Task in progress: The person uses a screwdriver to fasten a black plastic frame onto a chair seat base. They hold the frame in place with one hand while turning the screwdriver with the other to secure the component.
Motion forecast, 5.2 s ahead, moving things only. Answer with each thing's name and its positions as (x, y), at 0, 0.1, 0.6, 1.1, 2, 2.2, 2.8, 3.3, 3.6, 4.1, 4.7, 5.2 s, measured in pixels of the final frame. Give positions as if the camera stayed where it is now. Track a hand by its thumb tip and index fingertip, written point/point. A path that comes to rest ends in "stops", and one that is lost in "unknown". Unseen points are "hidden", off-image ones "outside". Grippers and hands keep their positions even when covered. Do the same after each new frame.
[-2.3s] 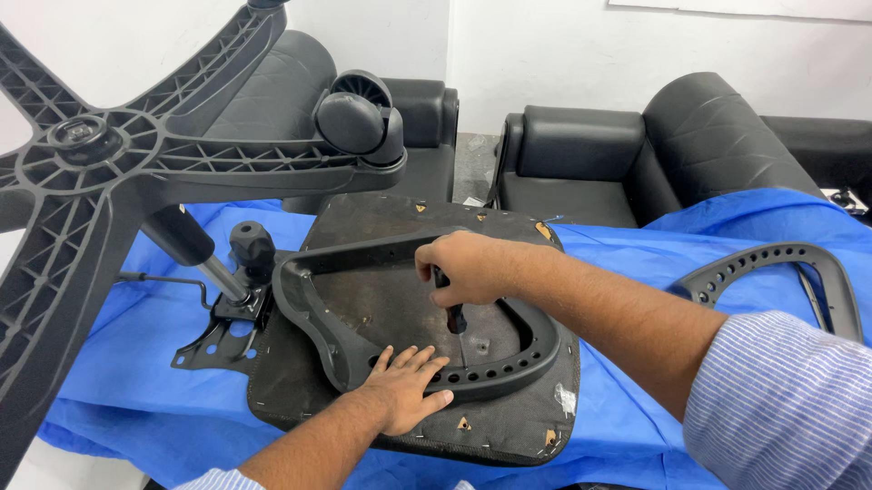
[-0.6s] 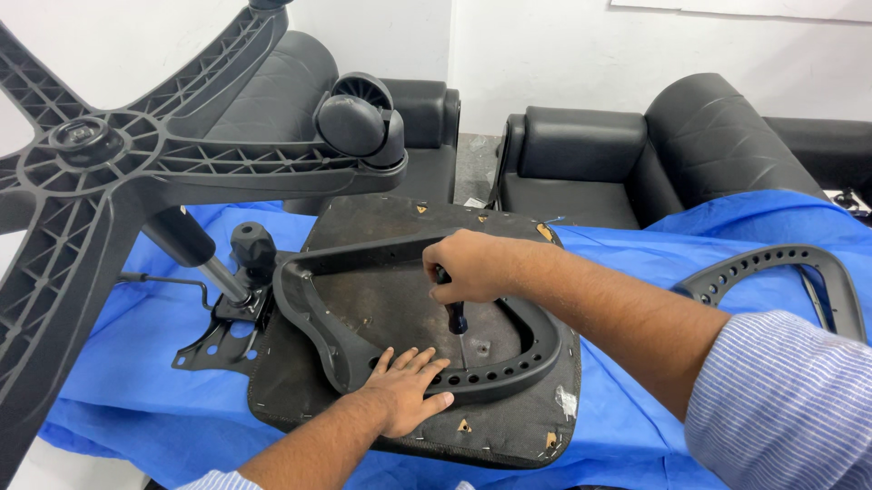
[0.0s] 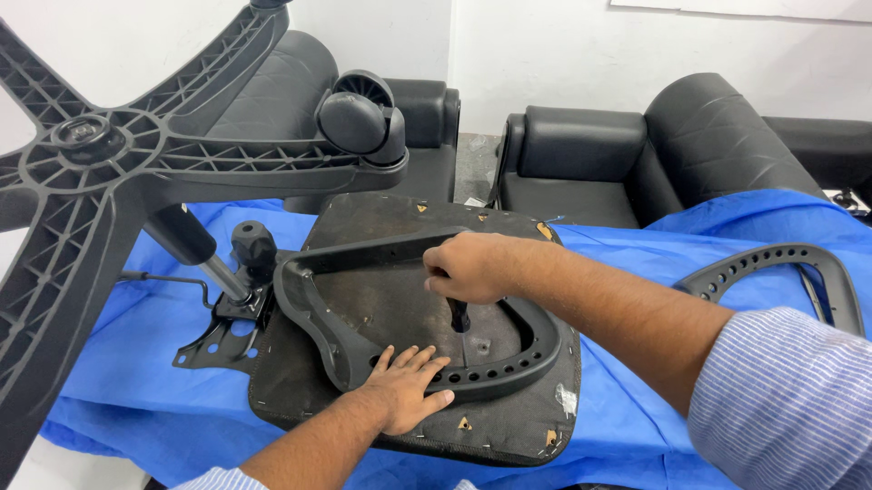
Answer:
black-handled screwdriver: (459, 316) (460, 317) (462, 316) (466, 314) (466, 311) (465, 309) (470, 306) (478, 307) (475, 312) stops
right hand: (433, 289)/(443, 282) (440, 295)/(441, 284) (437, 310)/(451, 288) (460, 303)/(451, 285) (461, 298)/(441, 268) (438, 291)/(451, 269) (441, 267)/(447, 267) (459, 277)/(475, 271) (475, 312)/(475, 297) (463, 293)/(459, 270) (441, 276)/(454, 269) (468, 302)/(457, 292)

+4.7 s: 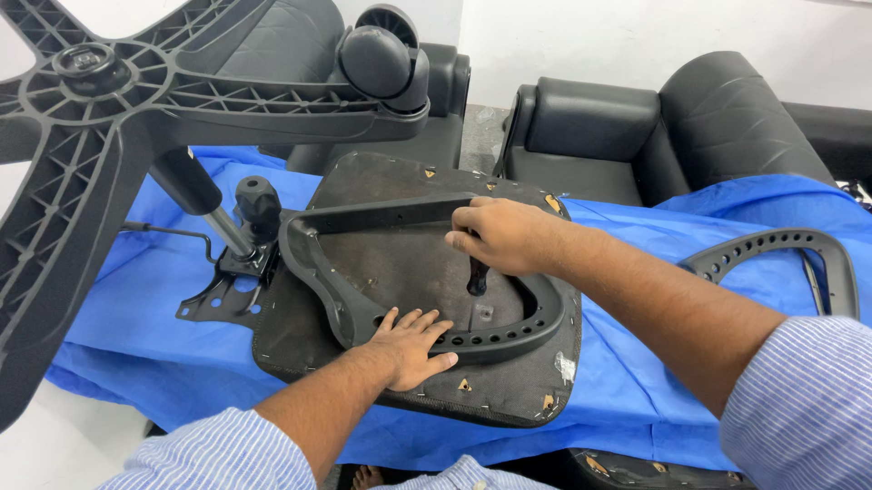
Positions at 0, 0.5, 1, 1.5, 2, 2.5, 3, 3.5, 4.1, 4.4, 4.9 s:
black-handled screwdriver: (478, 278) (478, 279) (476, 277) (480, 278) (483, 279) (483, 270) (444, 260) (448, 249) (441, 258) (437, 261) (419, 255)
black plastic armrest frame: (398, 214) (402, 212) (402, 211) (402, 210) (400, 212) (395, 208) (332, 221) (327, 222) (329, 223) (329, 220) (322, 222)
left hand: (454, 356)/(447, 323) (455, 347)/(451, 324) (456, 345)/(452, 324) (458, 346)/(457, 321) (458, 345)/(455, 321) (451, 358)/(424, 321) (425, 342)/(393, 316) (435, 323)/(411, 299) (437, 326)/(413, 306) stops
right hand: (452, 243)/(464, 238) (477, 270)/(466, 260) (465, 262)/(461, 259) (480, 270)/(465, 261) (480, 263)/(472, 259) (484, 266)/(480, 245) (443, 258)/(440, 236) (431, 230)/(451, 218) (420, 255)/(415, 214) (427, 255)/(418, 234) (397, 209)/(397, 222)

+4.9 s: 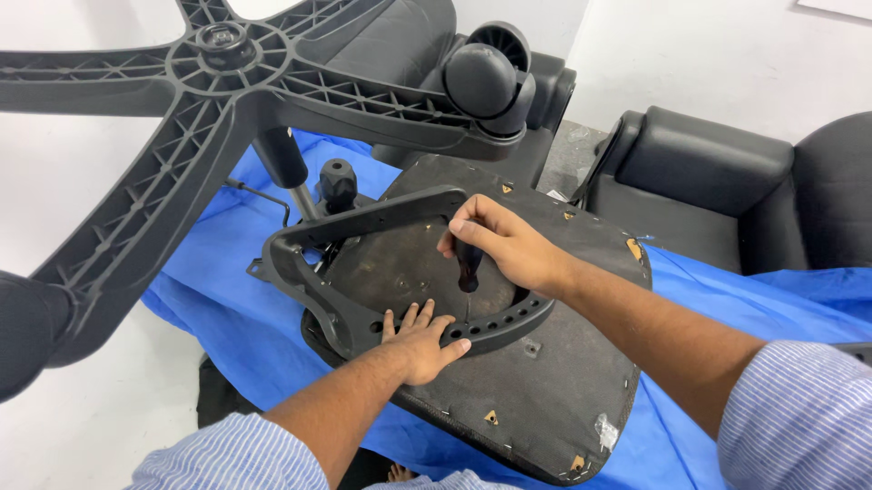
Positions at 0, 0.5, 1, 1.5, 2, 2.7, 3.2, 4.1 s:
right hand: (456, 222)/(453, 233) (461, 220)/(444, 234) (439, 233)/(430, 249) (451, 229)/(447, 245) (461, 223)/(446, 246) (458, 232)/(447, 247) (470, 225)/(459, 238) (465, 218)/(455, 244)

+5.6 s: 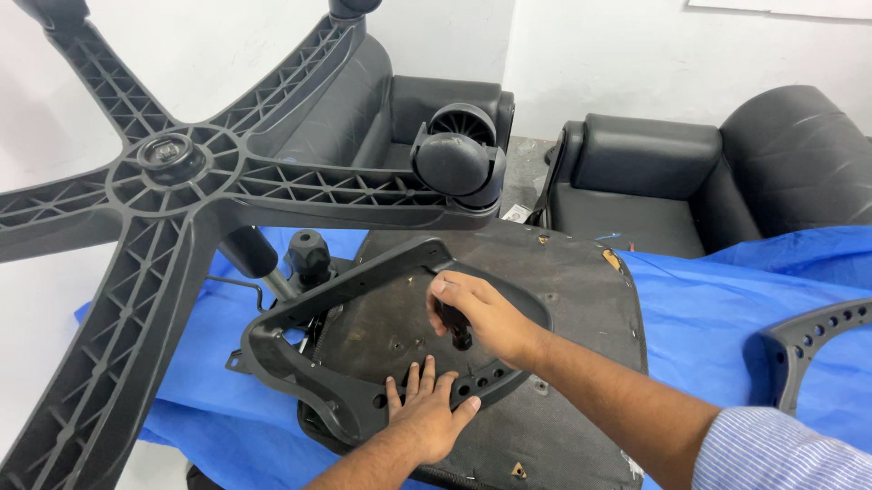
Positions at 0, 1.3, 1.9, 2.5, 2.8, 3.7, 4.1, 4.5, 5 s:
right hand: (439, 285)/(434, 313) (440, 282)/(436, 308) (437, 297)/(435, 317) (425, 303)/(425, 319) (440, 291)/(427, 316) (440, 288)/(435, 309) stops

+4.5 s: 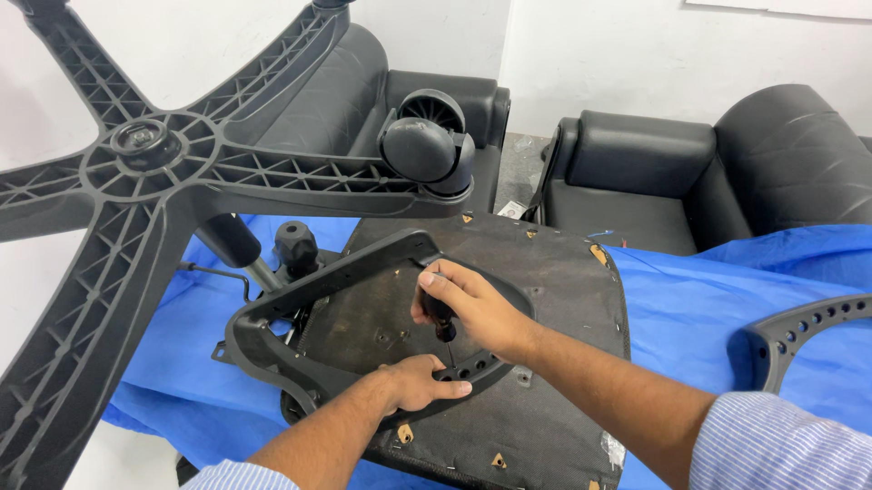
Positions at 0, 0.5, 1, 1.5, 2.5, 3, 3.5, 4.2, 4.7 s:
right hand: (427, 275)/(422, 301) (426, 274)/(421, 299) (433, 276)/(421, 303) (434, 274)/(421, 300) (414, 282)/(410, 300) (425, 276)/(415, 293) (419, 279)/(417, 292) (419, 282)/(415, 297) (414, 279)/(415, 285)

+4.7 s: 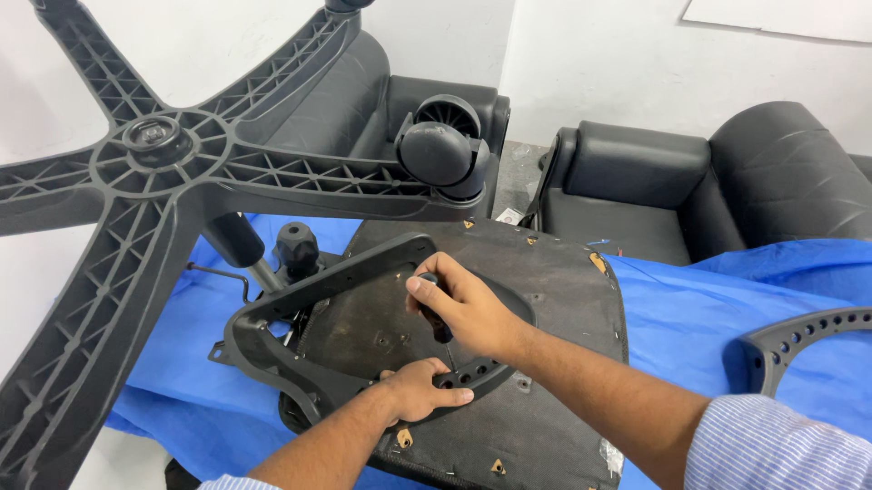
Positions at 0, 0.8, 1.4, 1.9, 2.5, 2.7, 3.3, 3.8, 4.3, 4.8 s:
left hand: (470, 398)/(451, 383) (473, 400)/(450, 383) (470, 399)/(452, 379) (468, 412)/(448, 378) stops
right hand: (416, 283)/(417, 288) (419, 286)/(410, 290) (409, 288)/(402, 291) (412, 310)/(407, 283) (417, 320)/(412, 277) (417, 320)/(409, 275) (419, 328)/(406, 279) (423, 332)/(404, 283) (420, 329)/(403, 284) (420, 316)/(421, 273)

